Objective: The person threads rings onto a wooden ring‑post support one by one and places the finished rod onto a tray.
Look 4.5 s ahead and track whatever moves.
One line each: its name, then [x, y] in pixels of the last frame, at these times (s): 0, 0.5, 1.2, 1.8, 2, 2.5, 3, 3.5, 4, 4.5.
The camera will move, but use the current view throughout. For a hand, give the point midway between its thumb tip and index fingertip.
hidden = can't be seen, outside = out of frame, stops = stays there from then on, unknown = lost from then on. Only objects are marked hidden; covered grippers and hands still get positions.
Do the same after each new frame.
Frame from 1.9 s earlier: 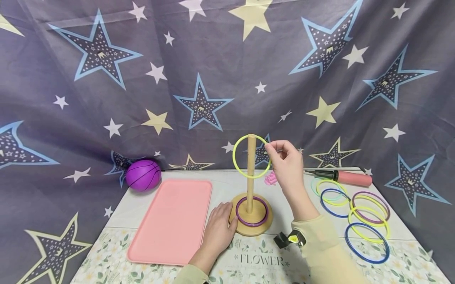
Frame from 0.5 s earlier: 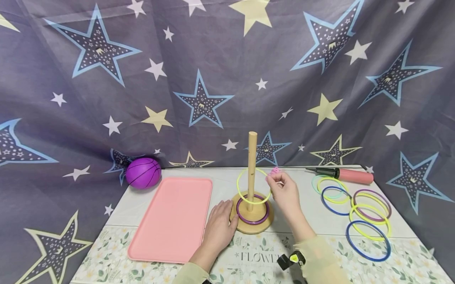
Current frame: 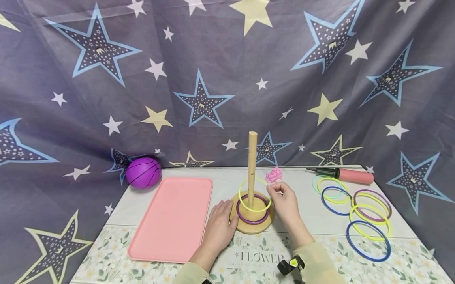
yellow plastic ring: [255, 195] [253, 204] stops
right hand: [264, 188] [261, 194] [261, 198] [261, 198] [260, 198] [262, 196] [274, 192] [288, 191] [308, 193] [330, 199]

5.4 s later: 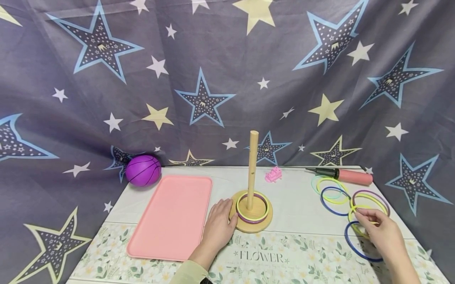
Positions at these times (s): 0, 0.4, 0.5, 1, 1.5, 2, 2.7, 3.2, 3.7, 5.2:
blue plastic ring: [366, 241] [366, 241] [366, 241] [366, 241] [366, 241] [365, 239] [364, 233] [366, 226] [361, 215] [284, 149]
right hand: [352, 211] [358, 214] [358, 215] [368, 217] [370, 222] [365, 225] [368, 221] [368, 215] [365, 204] [293, 136]

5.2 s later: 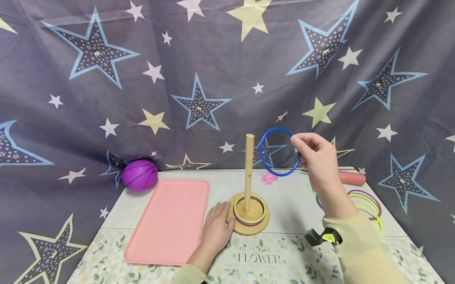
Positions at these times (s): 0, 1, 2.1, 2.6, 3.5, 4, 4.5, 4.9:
blue plastic ring: [279, 151] [252, 158] [251, 192] [253, 197] [252, 204] [250, 206] stops
right hand: [287, 139] [261, 147] [258, 183] [259, 188] [257, 194] [256, 196] stops

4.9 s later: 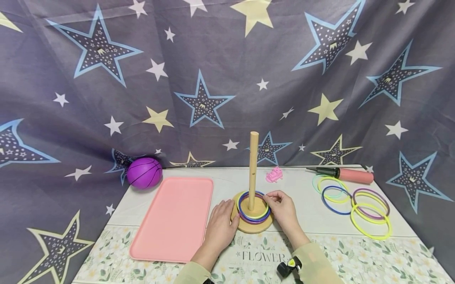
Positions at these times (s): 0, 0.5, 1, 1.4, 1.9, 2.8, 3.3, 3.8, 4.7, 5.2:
right hand: [260, 196] [265, 194] [281, 193] [298, 192] [327, 194] [367, 200] [391, 210] [389, 215] [385, 216] [378, 210]

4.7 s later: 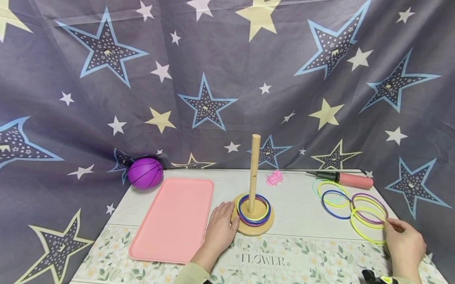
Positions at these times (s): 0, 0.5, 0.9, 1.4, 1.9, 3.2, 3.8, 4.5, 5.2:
yellow plastic ring: [370, 226] [366, 223] [360, 219] [356, 214] [349, 208] [315, 184] [302, 175] [276, 162] [259, 153]
right hand: [384, 221] [378, 215] [375, 211] [368, 206] [360, 199] [326, 171] [313, 159] [289, 146] [273, 139]

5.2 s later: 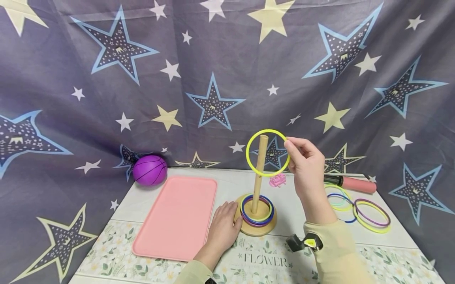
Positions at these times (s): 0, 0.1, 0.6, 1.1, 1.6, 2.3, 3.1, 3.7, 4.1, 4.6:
yellow plastic ring: [268, 153] [267, 153] [263, 158] [263, 168] [263, 178] [262, 193] [259, 205] [258, 207] stops
right hand: [281, 140] [280, 140] [275, 148] [273, 158] [272, 168] [269, 183] [266, 195] stops

